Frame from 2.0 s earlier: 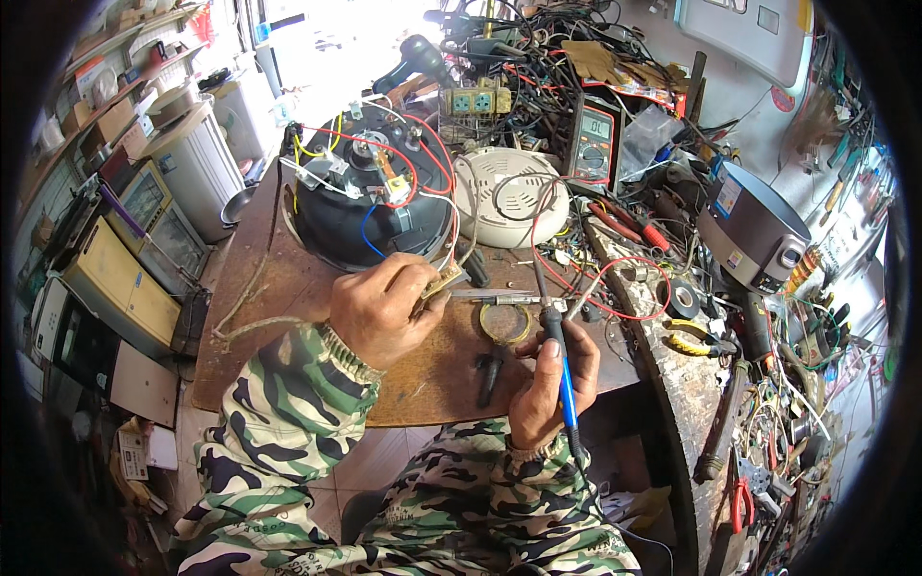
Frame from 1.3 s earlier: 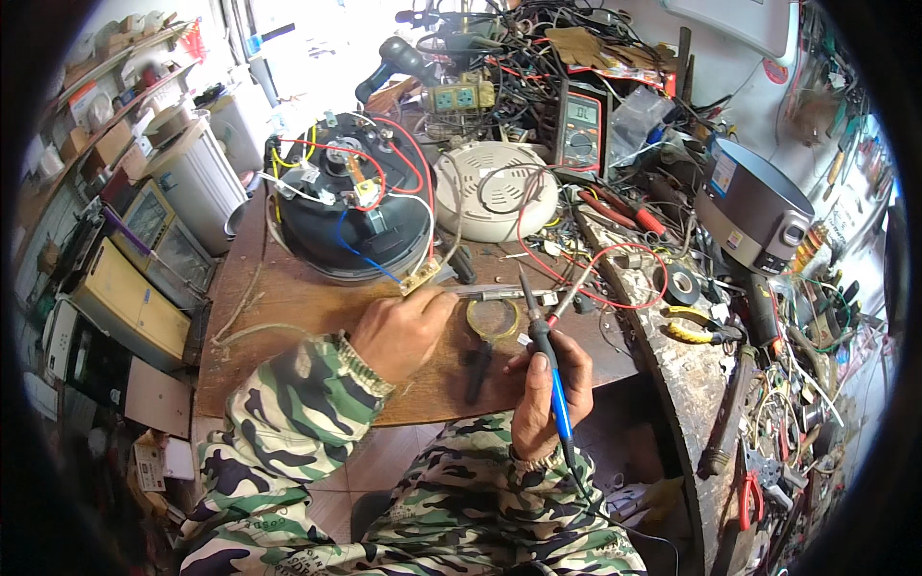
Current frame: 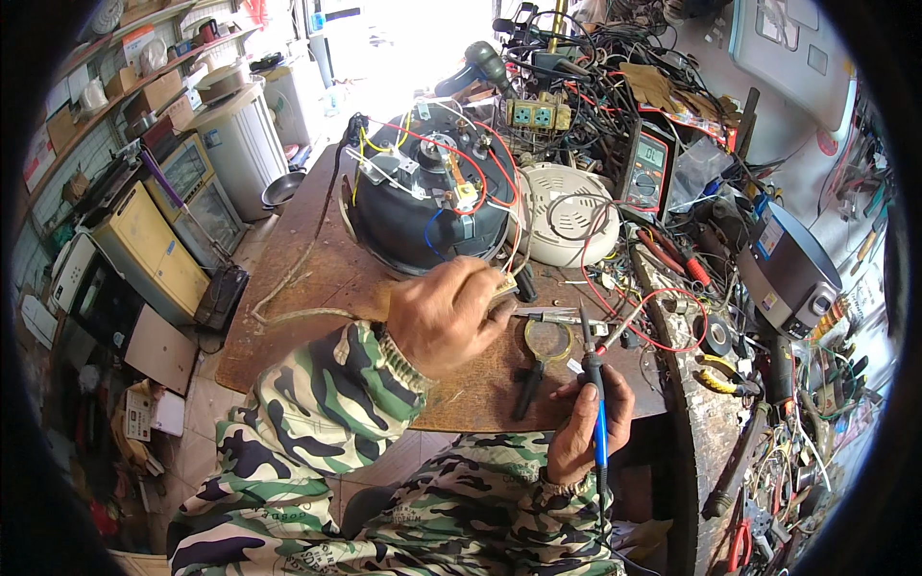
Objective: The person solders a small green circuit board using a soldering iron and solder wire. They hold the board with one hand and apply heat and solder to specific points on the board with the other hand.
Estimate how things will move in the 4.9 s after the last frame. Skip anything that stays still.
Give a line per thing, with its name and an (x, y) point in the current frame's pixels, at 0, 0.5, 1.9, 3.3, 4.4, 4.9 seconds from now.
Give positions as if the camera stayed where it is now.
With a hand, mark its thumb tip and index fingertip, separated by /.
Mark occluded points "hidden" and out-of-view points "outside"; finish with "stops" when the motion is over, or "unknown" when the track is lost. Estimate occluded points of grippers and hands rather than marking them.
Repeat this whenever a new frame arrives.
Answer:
blue and black soldering iron: (595, 389) (592, 392) (569, 364) (563, 364) (541, 375) (536, 374)
left hand: (510, 307)/(504, 281) (496, 289)/(495, 267) (495, 277)/(501, 272) (495, 276)/(501, 277) (487, 281)/(486, 272) (484, 286)/(481, 271)
right hand: (592, 389)/(605, 369) (586, 389)/(599, 370) (566, 383)/(575, 349) (552, 384)/(569, 350) (527, 387)/(548, 356) (523, 384)/(545, 356)

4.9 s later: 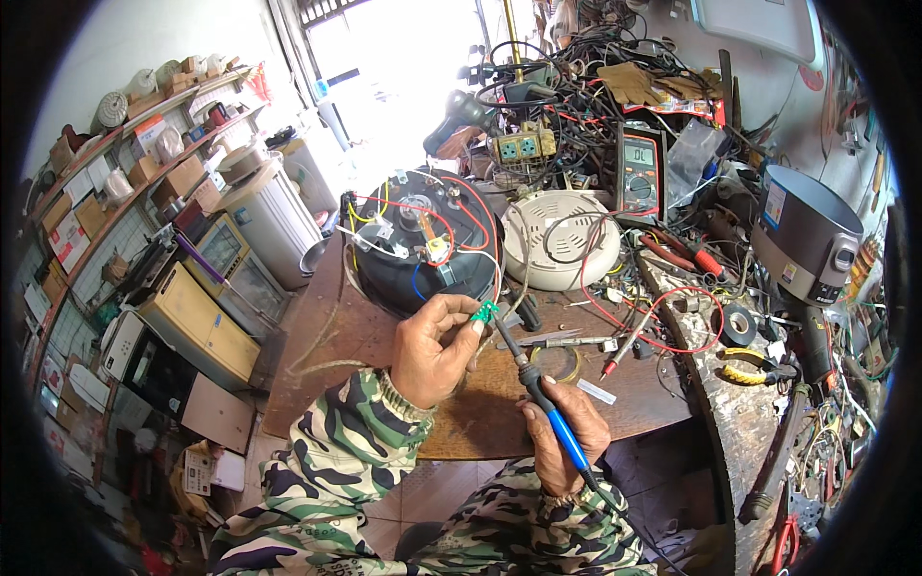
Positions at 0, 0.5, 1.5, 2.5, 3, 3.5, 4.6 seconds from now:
blue and black soldering iron: (540, 397) (569, 398) (557, 402) (551, 398) stops
right hand: (529, 409)/(545, 379) (559, 404)/(576, 379) (549, 418)/(561, 387) (536, 416)/(554, 382) stops

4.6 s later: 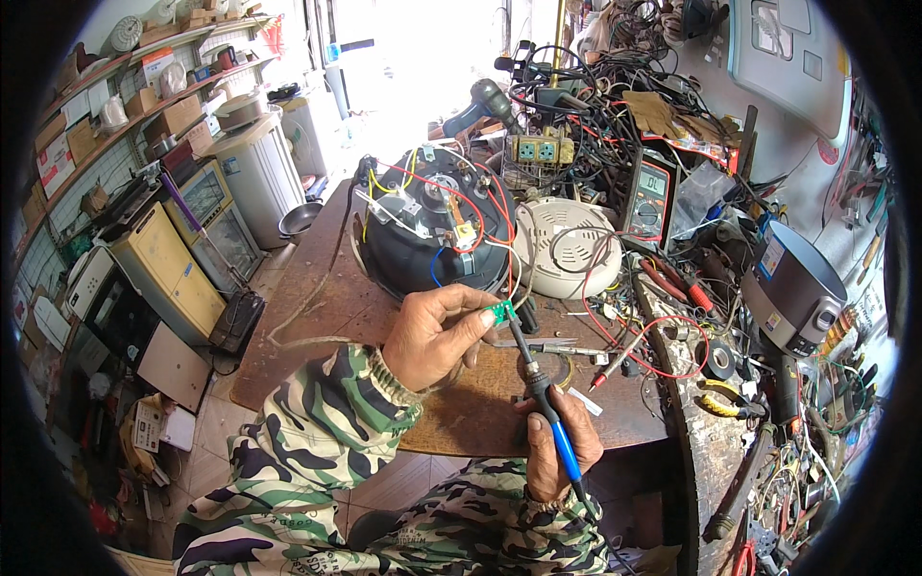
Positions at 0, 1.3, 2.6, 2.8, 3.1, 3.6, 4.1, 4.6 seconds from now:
blue and black soldering iron: (546, 402) (509, 412) (531, 400) (510, 406) (505, 405) (511, 406) (531, 404) (538, 391)
right hand: (528, 421)/(555, 388) (502, 420)/(511, 403) (519, 404)/(531, 386) (502, 415)/(508, 399) (497, 411)/(505, 395) (497, 414)/(512, 395) (516, 415)/(541, 389) (523, 395)/(542, 376)

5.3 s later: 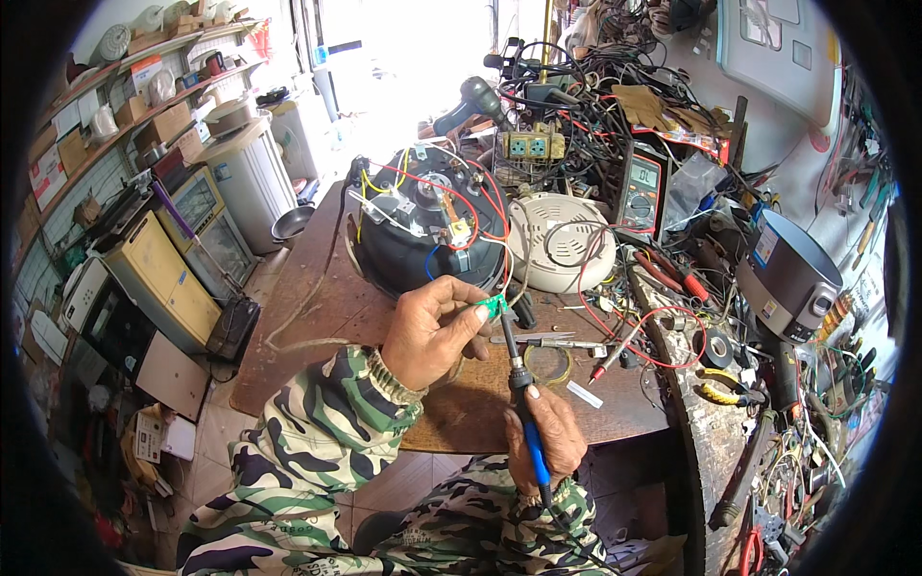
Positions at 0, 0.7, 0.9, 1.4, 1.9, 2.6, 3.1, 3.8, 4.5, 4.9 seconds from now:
right hand: (507, 409)/(529, 389) (511, 419)/(527, 390) (509, 415)/(531, 390) (510, 415)/(527, 392) (512, 416)/(531, 390) (517, 416)/(537, 386) (518, 416)/(538, 386) (519, 418)/(536, 389) (515, 418)/(536, 388) (526, 417)/(545, 386)

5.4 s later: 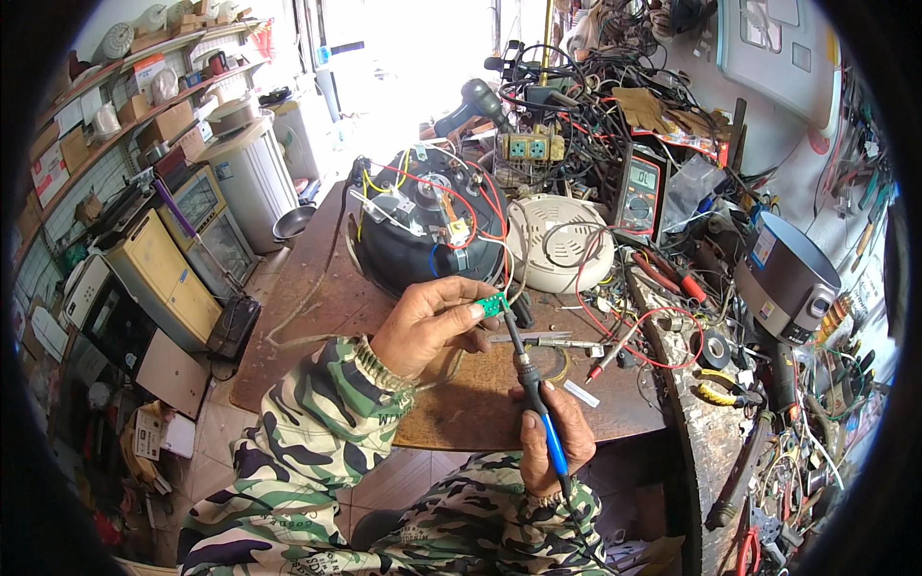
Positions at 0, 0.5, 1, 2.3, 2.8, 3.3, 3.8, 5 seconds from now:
small green circuit board: (491, 305) (489, 307) (493, 309) (535, 302) (527, 306) (529, 311) (509, 249) (503, 234)
blue and black soldering iron: (536, 397) (540, 397) (548, 397) (574, 292) (565, 289) (566, 293) (607, 309) (554, 337)
left hand: (479, 310)/(495, 294) (483, 312)/(500, 294) (483, 307)/(498, 298) (523, 318)/(527, 278) (508, 327)/(535, 281) (525, 337)/(541, 291) (506, 301)/(512, 216) (504, 271)/(502, 206)
right hand: (527, 416)/(546, 385) (532, 417)/(548, 383) (540, 416)/(553, 383) (531, 311)/(570, 277) (532, 315)/(566, 275) (542, 317)/(568, 278) (658, 332)/(625, 294) (536, 372)/(564, 321)

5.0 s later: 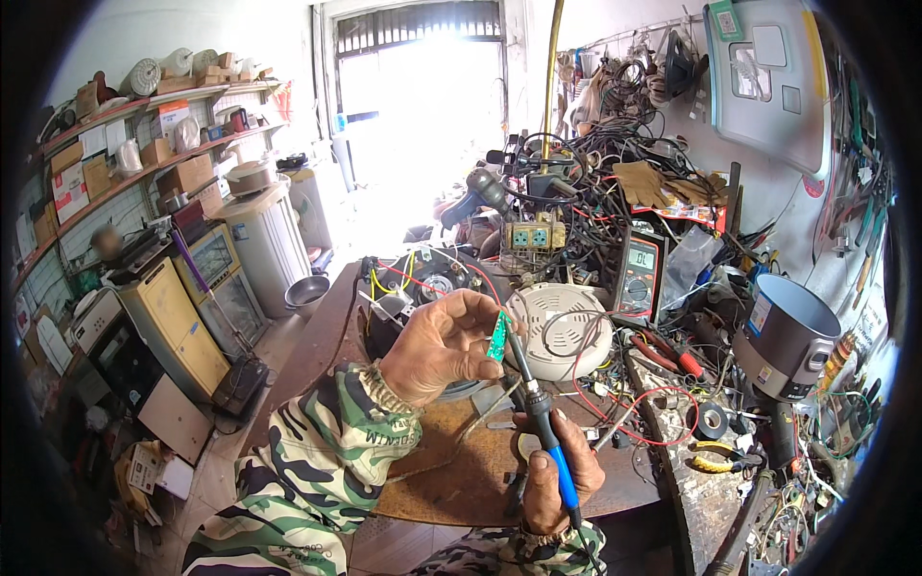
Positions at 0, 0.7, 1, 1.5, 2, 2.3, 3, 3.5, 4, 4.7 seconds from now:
blue and black soldering iron: (545, 426) (545, 428) (546, 429) (552, 430) (561, 402) (557, 392) (552, 392) (552, 394) (618, 386) (593, 395)
left hand: (496, 374)/(497, 311) (496, 379)/(497, 310) (497, 380)/(496, 313) (497, 382)/(493, 313) (497, 381)/(493, 315) (492, 371)/(493, 311) (485, 366)/(492, 314) (488, 358)/(484, 323) (497, 345)/(492, 316) (494, 371)/(513, 311)
right hand: (527, 457)/(554, 412) (527, 457)/(556, 415) (528, 457)/(557, 415) (540, 456)/(559, 412) (588, 423)/(564, 389) (587, 407)/(554, 384) (579, 412)/(552, 385) (579, 414)/(551, 384) (639, 410)/(622, 378) (622, 418)/(597, 387)

